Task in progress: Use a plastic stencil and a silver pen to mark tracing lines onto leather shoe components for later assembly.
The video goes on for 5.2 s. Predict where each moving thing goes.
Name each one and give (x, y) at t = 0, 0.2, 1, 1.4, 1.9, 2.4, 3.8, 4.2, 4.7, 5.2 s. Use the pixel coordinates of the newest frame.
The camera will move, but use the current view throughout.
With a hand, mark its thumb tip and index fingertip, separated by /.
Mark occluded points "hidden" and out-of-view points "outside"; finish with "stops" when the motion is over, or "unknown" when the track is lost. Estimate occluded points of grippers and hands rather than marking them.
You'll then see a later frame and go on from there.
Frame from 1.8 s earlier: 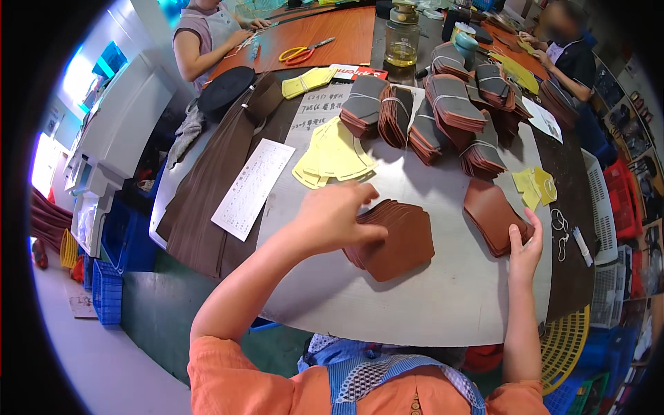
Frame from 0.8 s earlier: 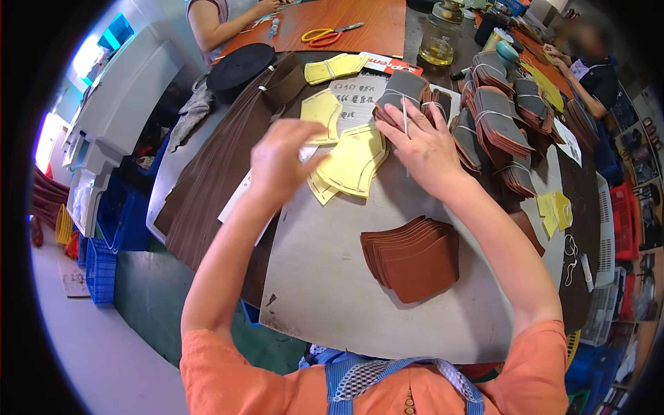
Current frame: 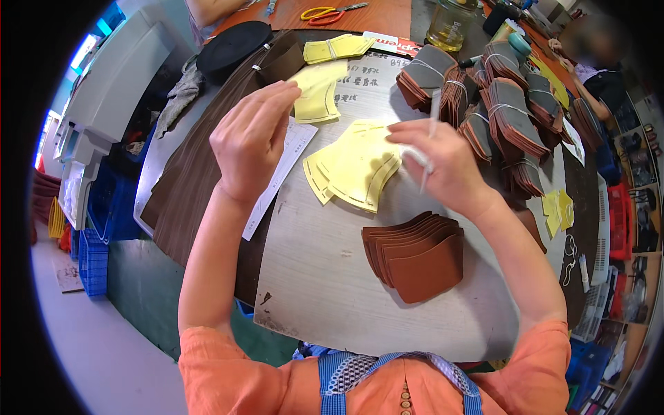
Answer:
yellow plastic stencil: (355, 162) (358, 165) (369, 148) (497, 184) (489, 303) (486, 329) (443, 324) (458, 341) (510, 319) (450, 331)
silver pen: (430, 143) (405, 156) (410, 149) (513, 182) (515, 304) (524, 318) (484, 306) (487, 309) (492, 313) (496, 317)
stack of brown leather pieces: (414, 257) (414, 257) (414, 257) (424, 251) (409, 211) (421, 246) stops
brown leather piece: hidden hidden hidden hidden hidden (440, 327) hidden hidden (521, 296) (524, 328)
left hand: (289, 104)/(295, 93) (329, 171)/(332, 149) (334, 183)/(335, 167) (439, 287)/(453, 232) (395, 241)/(420, 198) (408, 339)/(435, 323) (425, 341)/(445, 324) (426, 329)/(456, 303) (404, 359)/(426, 324) (438, 346)/(453, 323)
right hand: (408, 159)/(395, 139) (392, 182)/(375, 154) (400, 166)/(391, 154) (478, 199)/(486, 159) (502, 295)/(499, 294) (504, 311)/(503, 305) (470, 306)/(469, 307) (477, 325)/(480, 317) (523, 334)/(519, 331) (490, 314)/(494, 301)

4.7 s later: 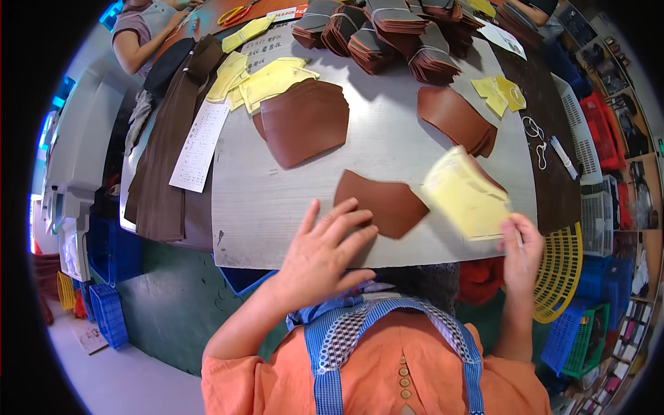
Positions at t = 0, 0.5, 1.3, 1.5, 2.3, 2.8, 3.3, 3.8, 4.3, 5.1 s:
yellow plastic stencil: (466, 195) (383, 210) (385, 213) (387, 214) (398, 221) (384, 208) (378, 209) (401, 216) (449, 209) (357, 212)
silver pen: (442, 194) (449, 198) (447, 201) (448, 230) (463, 242) (444, 182) (417, 182) (438, 217) (507, 242) (358, 181)
brown leather piece: (479, 176) (479, 192) (479, 192) (479, 192) hidden hidden hidden hidden hidden hidden
brown leather piece: (381, 204) hidden hidden hidden (487, 192) (487, 192) (487, 192) (487, 192) hidden hidden
brown leather piece: hidden hidden hidden hidden (374, 200) hidden hidden hidden hidden (491, 196)
left hand: (369, 276)/(376, 227) (402, 252)/(406, 220) (396, 248)/(401, 226) (396, 244)/(403, 217) (395, 267)/(404, 230) (399, 255)/(406, 227) (393, 249)/(404, 227) (394, 238)/(408, 186) (370, 268)/(378, 230) (396, 255)/(394, 233)
right hand: (504, 223)/(499, 221) (437, 193)/(441, 181) (426, 204)/(428, 205) (427, 233)/(426, 232) (437, 230)/(438, 221) (411, 185)/(406, 191) (398, 188)/(398, 192) (427, 211)/(428, 205) (493, 229)/(491, 226) (347, 194)/(351, 194)

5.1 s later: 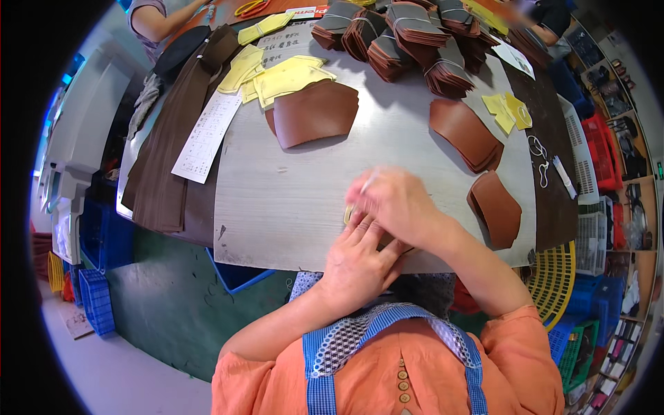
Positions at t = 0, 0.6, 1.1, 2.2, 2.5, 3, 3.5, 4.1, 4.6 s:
yellow plastic stencil: (363, 216) (393, 216) (499, 196) (377, 209) (387, 212) (405, 221) (429, 219) (389, 206) (389, 206)
silver pen: (367, 185) (441, 243) (537, 237) (381, 155) (435, 194) (438, 237) (493, 261) (443, 179) (430, 182)
brown leather piece: hidden hidden (312, 114) hidden hidden hidden (501, 205) stops
left hand: (399, 261)/(399, 238) (396, 255)/(402, 231) (339, 191)/(328, 137) (396, 261)/(404, 238) (393, 254)/(403, 237) (396, 240)/(417, 191) (383, 271)/(397, 234) (405, 251)/(413, 224) (399, 247)/(408, 226)
right hand: (356, 196)/(359, 196) (420, 250)/(416, 247) (531, 226)/(529, 226) (364, 169)/(368, 169) (417, 200)/(419, 203) (423, 226)/(430, 220) (471, 238)/(470, 231) (412, 183)/(407, 185) (412, 190)/(413, 192)

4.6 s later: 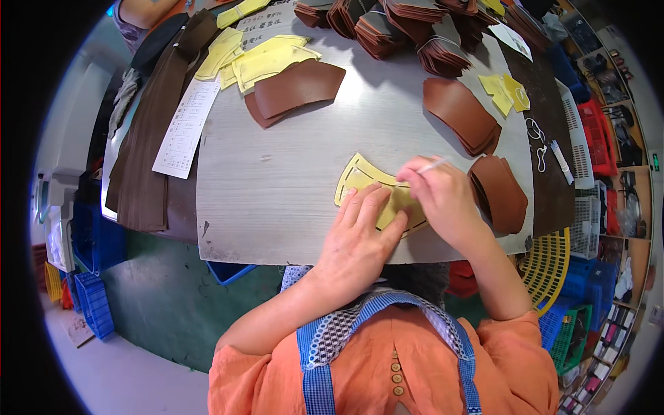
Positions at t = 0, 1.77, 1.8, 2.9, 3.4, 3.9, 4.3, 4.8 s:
yellow plastic stencil: (382, 193) (365, 194) (372, 193) (515, 193) (385, 193) (352, 184) (383, 189) (411, 202)
silver pen: (425, 168) (373, 155) (377, 142) (546, 237) (452, 216) (369, 172) (435, 162) (436, 206)
brown leather piece: hidden (295, 97) (295, 97) (320, 119) (384, 181) hidden hidden hidden
left hand: (393, 237)/(403, 215) (399, 246)/(408, 224) (400, 245)/(409, 224) (332, 199)/(328, 138) (403, 239)/(415, 208) (397, 233)/(406, 210) (393, 229)/(409, 205) (398, 222)/(434, 172)
right hand: (406, 176)/(408, 178) (361, 164)/(363, 163) (360, 157)/(363, 156) (540, 227)/(537, 225) (433, 206)/(438, 187) (351, 176)/(354, 173) (413, 172)/(414, 174) (419, 212)/(432, 191)

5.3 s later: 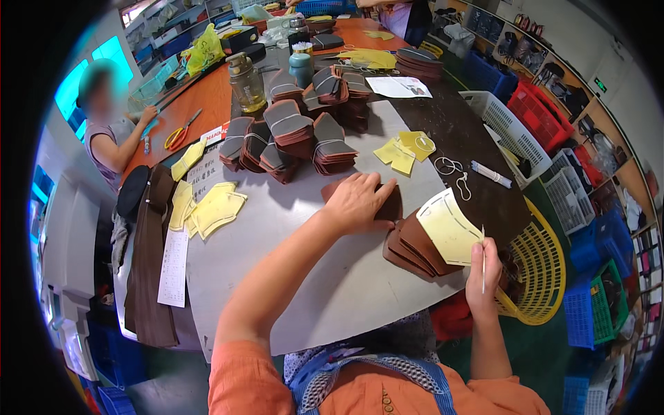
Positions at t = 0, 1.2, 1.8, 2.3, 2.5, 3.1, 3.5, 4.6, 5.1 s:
yellow plastic stencil: (449, 227) (356, 249) (315, 294) (308, 293) (313, 293) (318, 300) (364, 231) (319, 292) (328, 295)
silver pen: (483, 259) (422, 268) (372, 275) (284, 256) (326, 263) (350, 291) (426, 252) (338, 258) (368, 274)
stack of brown leather pieces: (365, 201) (271, 224) stops
brown leather piece: hidden (299, 275) hidden hidden hidden hidden (371, 217) (367, 226) (367, 226)
left hand: (383, 228)/(394, 180) (318, 334)/(307, 293) (341, 324)/(338, 301) (343, 327)/(341, 307) (338, 325)/(337, 307) (322, 311)/(306, 270) (319, 345)/(312, 308) (339, 325)/(339, 304) (335, 314)/(330, 290)
right hand: (478, 246)/(475, 251) (401, 260)/(392, 261) (353, 269)/(356, 248) (279, 265)/(285, 265) (317, 272)/(320, 272) (337, 290)/(341, 279) (403, 246)/(401, 247) (324, 267)/(329, 270) (349, 280)/(356, 279)

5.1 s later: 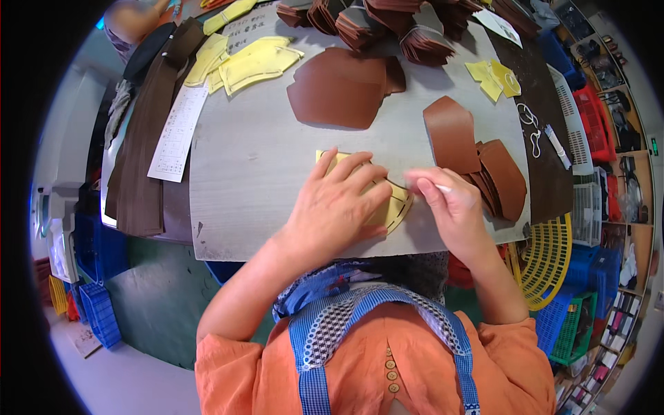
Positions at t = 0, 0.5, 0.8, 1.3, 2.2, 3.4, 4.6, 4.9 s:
yellow plastic stencil: (376, 197) (459, 144) (382, 186) (361, 185) (386, 191) (365, 192) (471, 144) (380, 192)
silver pen: (438, 188) (514, 196) (440, 206) (357, 148) (423, 191) (357, 148) (524, 188) (446, 213)
brown leather piece: hidden (378, 177) (371, 173) hidden hidden (461, 137) hidden hidden
brown leather piece: hidden hidden hidden hidden hidden hidden (373, 158) (380, 190)
left hand: (375, 223)/(382, 192) (357, 249)/(366, 202) (398, 236)/(407, 205) (396, 236)/(403, 208) (384, 204)/(392, 152) (394, 244)/(397, 221) (348, 224)/(356, 172) (401, 247)/(412, 215)
right hand: (414, 186)/(419, 189) (496, 177)/(491, 177) (421, 197)/(426, 186) (346, 156)/(349, 154) (412, 185)/(418, 174) (345, 158)/(351, 155) (512, 167)/(509, 165) (424, 203)/(428, 195)

